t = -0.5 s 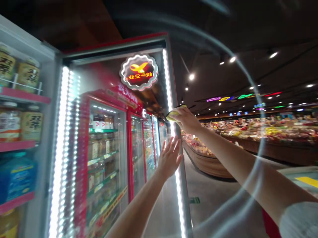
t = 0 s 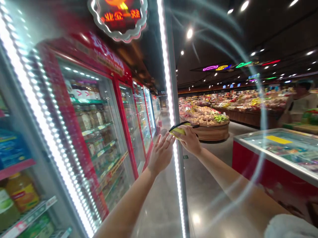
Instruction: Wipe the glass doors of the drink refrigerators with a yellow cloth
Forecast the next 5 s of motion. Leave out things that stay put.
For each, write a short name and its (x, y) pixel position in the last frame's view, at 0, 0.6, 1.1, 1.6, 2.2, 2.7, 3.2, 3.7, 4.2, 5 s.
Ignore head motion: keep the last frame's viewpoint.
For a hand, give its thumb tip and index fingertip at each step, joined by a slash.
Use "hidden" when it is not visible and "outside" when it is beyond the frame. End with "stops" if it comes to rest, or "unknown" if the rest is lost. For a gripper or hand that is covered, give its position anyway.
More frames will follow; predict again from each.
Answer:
yellow cloth with black trim: (179, 130) (191, 181) (195, 208) (194, 197) (171, 109) (164, 70) (165, 65) (153, 26) hidden hidden
red-framed glass fridge door with lit logo: (119, 142) (135, 134) (147, 147) (146, 145) (123, 134) (120, 142) (123, 146) (113, 165) outside hidden
left hand: (170, 148)/(176, 137) (176, 182)/(186, 173) (181, 204)/(189, 195) (177, 195)/(186, 184) (168, 140)/(174, 127) (173, 124)/(176, 112) (171, 125)/(174, 117) (170, 126)/(173, 105) unknown
right hand: (179, 136)/(171, 133) (186, 188)/(180, 187) (191, 215)/(186, 213) (190, 205)/(183, 203) (170, 114)/(165, 111) (160, 66)/(157, 59) (161, 59)/(157, 54) (146, 12)/outside unknown

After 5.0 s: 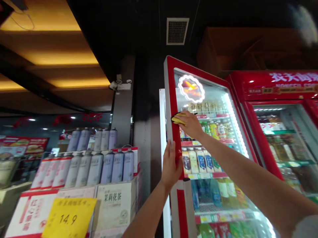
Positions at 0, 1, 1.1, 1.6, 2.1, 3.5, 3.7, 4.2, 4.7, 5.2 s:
yellow cloth with black trim: (179, 118) (169, 124) (168, 122) (166, 112) (166, 107) (171, 113) (177, 107) (178, 112) (189, 112) (200, 113)
red-framed glass fridge door with lit logo: (219, 175) (197, 148) stops
left hand: (178, 158)/(175, 142) (170, 143)/(168, 134) (170, 141)/(168, 133) (170, 141)/(168, 133) (170, 141)/(168, 133) (170, 141)/(167, 133) (170, 140)/(169, 133) (181, 139)/(182, 131) (194, 139)/(197, 131) (192, 130)/(191, 123)
right hand: (179, 123)/(173, 118) (170, 127)/(166, 123) (168, 125)/(164, 121) (163, 114)/(160, 111) (161, 110)/(159, 107) (170, 116)/(168, 111) (173, 111)/(169, 107) (175, 115)/(171, 112) unknown

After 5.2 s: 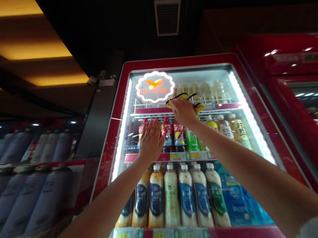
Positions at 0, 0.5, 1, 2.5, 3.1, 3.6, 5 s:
yellow cloth with black trim: (184, 102) (182, 101) (195, 108) (246, 95) (259, 92) (250, 85) (260, 110)
left hand: (164, 135)/(162, 120) (165, 120)/(163, 109) (165, 119)/(164, 108) (219, 104)/(217, 92) (229, 99)/(228, 89) (234, 101)/(232, 91) (230, 120)/(226, 107)
right hand: (175, 109)/(170, 103) (173, 102)/(171, 97) (187, 110)/(180, 105) (237, 93)/(227, 88) (251, 95)/(240, 89) (250, 86)/(240, 81) (252, 112)/(239, 109)

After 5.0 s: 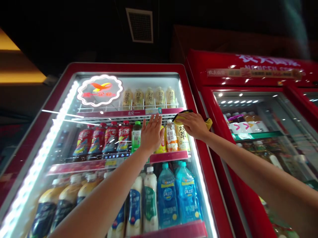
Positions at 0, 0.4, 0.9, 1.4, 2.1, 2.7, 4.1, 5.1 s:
yellow cloth with black trim: (190, 119) (178, 104) (177, 103) (171, 101) (145, 110) (130, 125) (94, 122) (68, 126)
left hand: (162, 128)/(162, 116) (156, 127)/(154, 115) (145, 126)/(145, 113) (133, 126)/(134, 114) (121, 130)/(118, 115) (109, 137)/(107, 121) (71, 159)/(75, 139) (26, 180)/(38, 158)
right hand: (183, 120)/(176, 117) (171, 108)/(166, 103) (169, 106)/(169, 101) (163, 103)/(160, 98) (138, 116)/(135, 109) (125, 129)/(118, 124) (80, 123)/(78, 118) (56, 131)/(47, 129)

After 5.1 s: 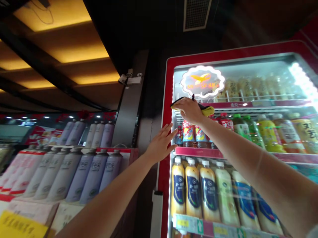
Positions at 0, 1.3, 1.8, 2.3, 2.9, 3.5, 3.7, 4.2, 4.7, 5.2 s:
yellow cloth with black trim: (192, 106) (180, 112) (180, 112) (178, 127) (179, 120) (198, 111) (212, 127) (235, 125) (251, 124) (287, 122)
left hand: (177, 146)/(178, 130) (168, 152)/(173, 143) (166, 148)/(172, 139) (160, 154)/(168, 145) (167, 149)/(167, 133) (179, 141)/(179, 126) (179, 144)/(179, 129) (197, 145)/(198, 129) (214, 142)/(216, 125) (234, 139)/(235, 122)
right hand: (182, 110)/(173, 108) (169, 116)/(161, 116) (168, 118)/(161, 117) (170, 130)/(159, 129) (175, 124)/(168, 120) (190, 112)/(185, 104) (201, 123)/(198, 113) (222, 122)/(218, 111) (237, 121)/(229, 110) (269, 121)/(260, 109)

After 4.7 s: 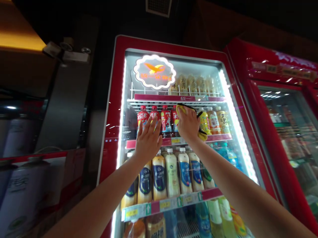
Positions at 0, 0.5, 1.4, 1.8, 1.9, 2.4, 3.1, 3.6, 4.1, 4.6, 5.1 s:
yellow cloth with black trim: (189, 118) (210, 116) (224, 105) (227, 104) (232, 104) (238, 109) (246, 116) (253, 125) (254, 131) (248, 133) (239, 131)
left hand: (160, 136)/(162, 120) (176, 132)/(177, 116) (205, 127)/(204, 115) (215, 128)/(216, 115) (216, 128)/(218, 114) (218, 128)/(220, 114) (217, 128)/(225, 113) (231, 137)/(238, 124) (230, 142)/(238, 128) (227, 145)/(229, 130) (216, 145)/(215, 129)
right hand: (180, 116)/(175, 106) (201, 115)/(196, 106) (219, 106)/(212, 98) (223, 106)/(216, 97) (229, 106)/(222, 97) (233, 108)/(227, 100) (242, 114)/(235, 106) (247, 125)/(239, 116) (248, 132)/(238, 123) (244, 137)/(233, 131) (235, 136)/(224, 130)

